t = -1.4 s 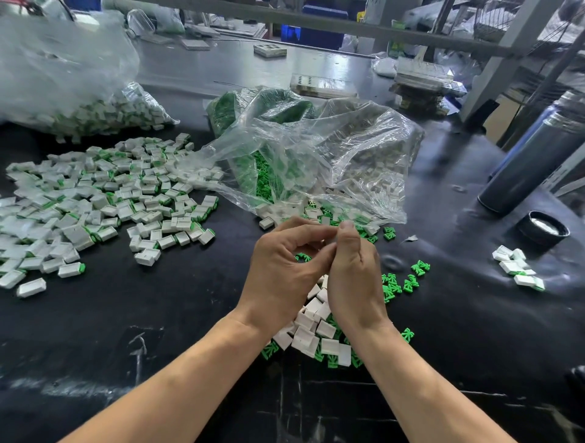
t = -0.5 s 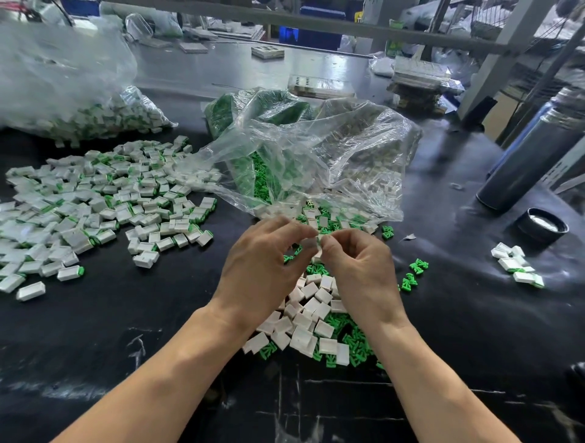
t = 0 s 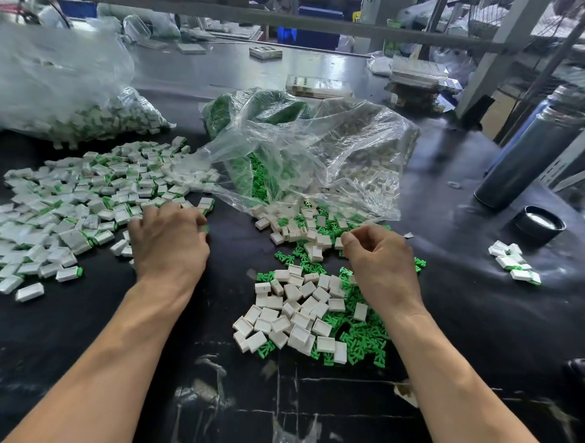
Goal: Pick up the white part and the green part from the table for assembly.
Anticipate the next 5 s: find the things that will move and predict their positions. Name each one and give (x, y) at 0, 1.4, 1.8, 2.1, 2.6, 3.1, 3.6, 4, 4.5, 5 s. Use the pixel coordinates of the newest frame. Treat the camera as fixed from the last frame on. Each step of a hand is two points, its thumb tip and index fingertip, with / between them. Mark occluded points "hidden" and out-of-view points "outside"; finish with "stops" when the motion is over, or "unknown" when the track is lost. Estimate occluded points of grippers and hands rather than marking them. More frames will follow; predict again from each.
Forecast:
white plastic housing: hidden (295, 238) (287, 229) (288, 230) (299, 235) (303, 236) (304, 242) (302, 244) stops
green plastic insert: hidden hidden hidden hidden (321, 232) (312, 234) (307, 241) (306, 244) hidden hidden
left hand: (199, 228)/(200, 221) (298, 251)/(308, 234) (288, 236)/(286, 227) (288, 235)/(290, 225) (301, 238)/(299, 232) (301, 241)/(301, 233) (298, 247)/(303, 238) (298, 248)/(303, 241) (294, 254)/(305, 250) (293, 255)/(303, 250)
right hand: (344, 230)/(344, 244) (302, 240)/(306, 250) (320, 249)/(325, 256) (308, 258)/(317, 261) (321, 232)/(323, 229) (317, 235)/(316, 235) (310, 240)/(310, 242) (310, 246)/(308, 246) (310, 249)/(308, 251) (309, 250)/(308, 252)

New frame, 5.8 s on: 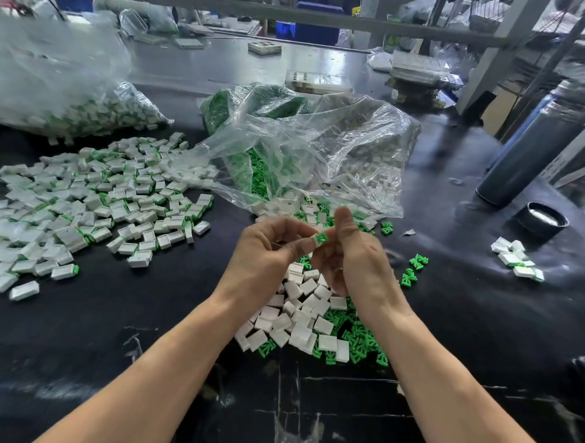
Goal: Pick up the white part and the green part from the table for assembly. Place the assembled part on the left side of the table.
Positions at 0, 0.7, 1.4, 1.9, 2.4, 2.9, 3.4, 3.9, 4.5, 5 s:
white plastic housing: (313, 240) (319, 236) hidden hidden hidden hidden (309, 221) (310, 225) hidden hidden
green plastic insert: (321, 238) (324, 233) (323, 230) (321, 228) (319, 225) (316, 222) (313, 219) (314, 222) hidden hidden
left hand: (314, 243)/(317, 237) (316, 237)/(321, 235) (320, 234)/(324, 230) (315, 233)/(321, 230) (326, 239)/(326, 228) (325, 238)/(325, 224) (311, 229)/(311, 212) (312, 234)/(310, 217) (175, 217)/(178, 209) (271, 248)/(281, 243)
right hand: (343, 203)/(309, 252) (331, 201)/(290, 238) (337, 207)/(293, 231) (331, 203)/(285, 223) (336, 209)/(297, 236) (334, 203)/(290, 226) (314, 220)/(313, 225) (316, 223)/(314, 235) (348, 211)/(343, 253) (325, 246)/(324, 247)

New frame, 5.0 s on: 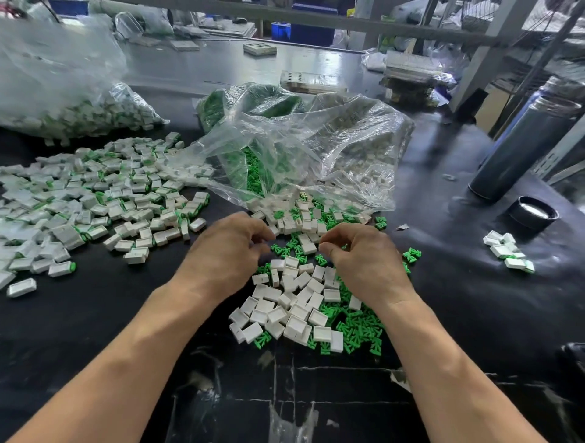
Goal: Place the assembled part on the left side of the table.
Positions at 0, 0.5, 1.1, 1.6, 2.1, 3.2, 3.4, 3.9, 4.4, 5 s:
white plastic housing: hidden hidden (280, 265) (285, 248) (291, 229) (295, 225) (297, 224) (297, 231) (296, 231) (311, 229)
green plastic insert: hidden hidden (315, 229) (314, 229) (305, 223) (304, 224) (304, 224) (301, 231) (299, 231) (318, 227)
left hand: (267, 243)/(276, 238) (279, 246)/(280, 245) (289, 253)/(283, 255) (295, 248)/(283, 249) (308, 242)/(297, 222) (299, 231)/(299, 222) (300, 231)/(298, 223) (297, 237)/(299, 233) (295, 238)/(299, 233) (308, 234)/(311, 234)
right hand: (320, 240)/(319, 242) (317, 235)/(319, 236) (320, 220)/(319, 224) (321, 225)/(318, 224) (315, 222)/(312, 221) (311, 226)/(307, 227) (311, 224)/(308, 228) (306, 232)/(303, 232) (305, 234)/(300, 235) (328, 199)/(299, 257)

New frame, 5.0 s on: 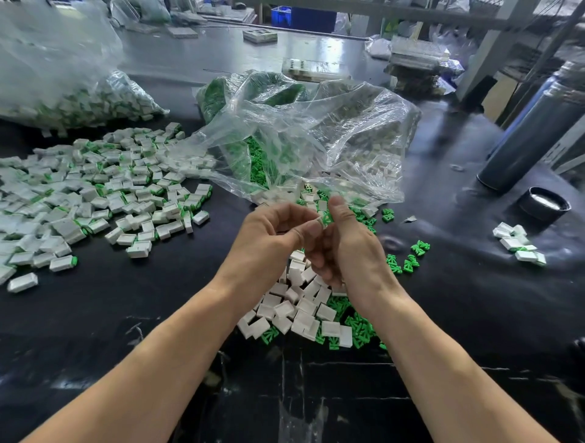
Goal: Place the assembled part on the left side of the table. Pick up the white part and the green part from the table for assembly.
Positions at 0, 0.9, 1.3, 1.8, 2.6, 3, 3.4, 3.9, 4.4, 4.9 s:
white plastic housing: hidden hidden hidden hidden hidden hidden (266, 273) (266, 273) (270, 272) (295, 228)
green plastic insert: hidden hidden hidden hidden hidden hidden hidden hidden (304, 249) (301, 234)
left hand: (316, 226)/(318, 227) (319, 226)/(323, 229) (325, 223)/(326, 226) (320, 222)/(321, 223) (263, 220)/(259, 215) (212, 214)/(206, 208) (273, 241)/(273, 243) (277, 248)/(282, 248) (284, 260)/(284, 257) (296, 228)/(295, 224)
right hand: (337, 191)/(307, 250) (336, 193)/(296, 234) (340, 201)/(304, 235) (341, 193)/(301, 228) (323, 217)/(324, 221) (327, 221)/(329, 226) (316, 235)/(316, 239) (290, 249)/(297, 247) (300, 239)/(306, 234) (298, 238)/(301, 228)

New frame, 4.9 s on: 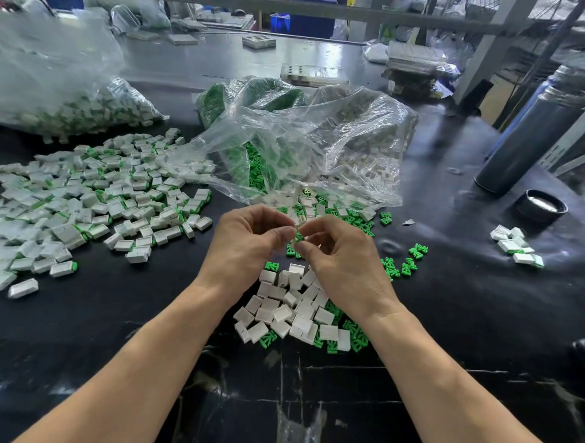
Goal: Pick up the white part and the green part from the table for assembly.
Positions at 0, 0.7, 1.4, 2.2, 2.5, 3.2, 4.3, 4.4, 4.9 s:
green plastic insert: (299, 237) (303, 223) (303, 228) (299, 227) (300, 228) (297, 239) (301, 224) stops
left hand: (294, 232)/(293, 228) (307, 242)/(307, 229) (293, 237)/(297, 222) (294, 231)/(297, 226) (295, 232)/(297, 226) (291, 245)/(293, 237) (297, 231)/(298, 224) (297, 229)/(299, 221) (299, 234)/(299, 225)
right hand: (296, 242)/(298, 232) (306, 227)/(306, 229) (302, 232)/(305, 235) (305, 229)/(305, 231) (303, 231)/(303, 232) (302, 242)/(302, 247) (307, 229)/(305, 230) stops

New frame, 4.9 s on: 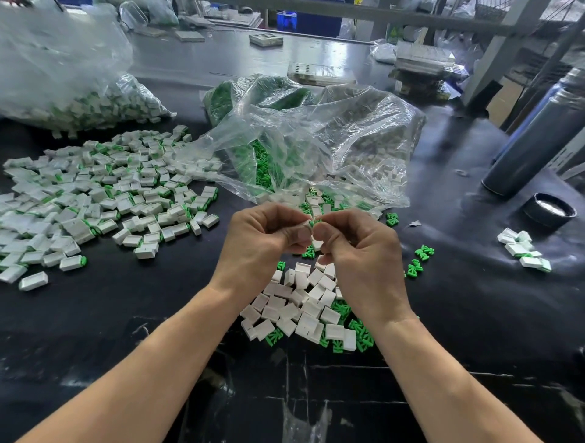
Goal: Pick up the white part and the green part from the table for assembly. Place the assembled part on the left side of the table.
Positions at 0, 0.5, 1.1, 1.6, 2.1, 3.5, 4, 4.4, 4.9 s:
white plastic housing: (306, 225) (307, 228) (307, 226) (325, 229) (326, 228) (329, 222) (285, 218) hidden hidden
green plastic insert: (312, 224) (310, 228) (313, 225) (331, 227) (330, 225) (334, 221) (290, 212) hidden hidden
left hand: (306, 233)/(306, 225) (302, 237)/(310, 226) (306, 232)/(307, 224) (326, 231)/(329, 233) (327, 234)/(332, 230) (325, 227)/(330, 223) (286, 220)/(288, 213) (227, 213)/(229, 216) (274, 257)/(284, 255)
right hand: (318, 228)/(317, 227) (315, 230)/(313, 230) (323, 228)/(315, 226) (343, 194)/(314, 266) (339, 199)/(297, 223) (343, 199)/(304, 235) (339, 209)/(339, 213) (340, 216)/(343, 236) (336, 219)/(342, 247)

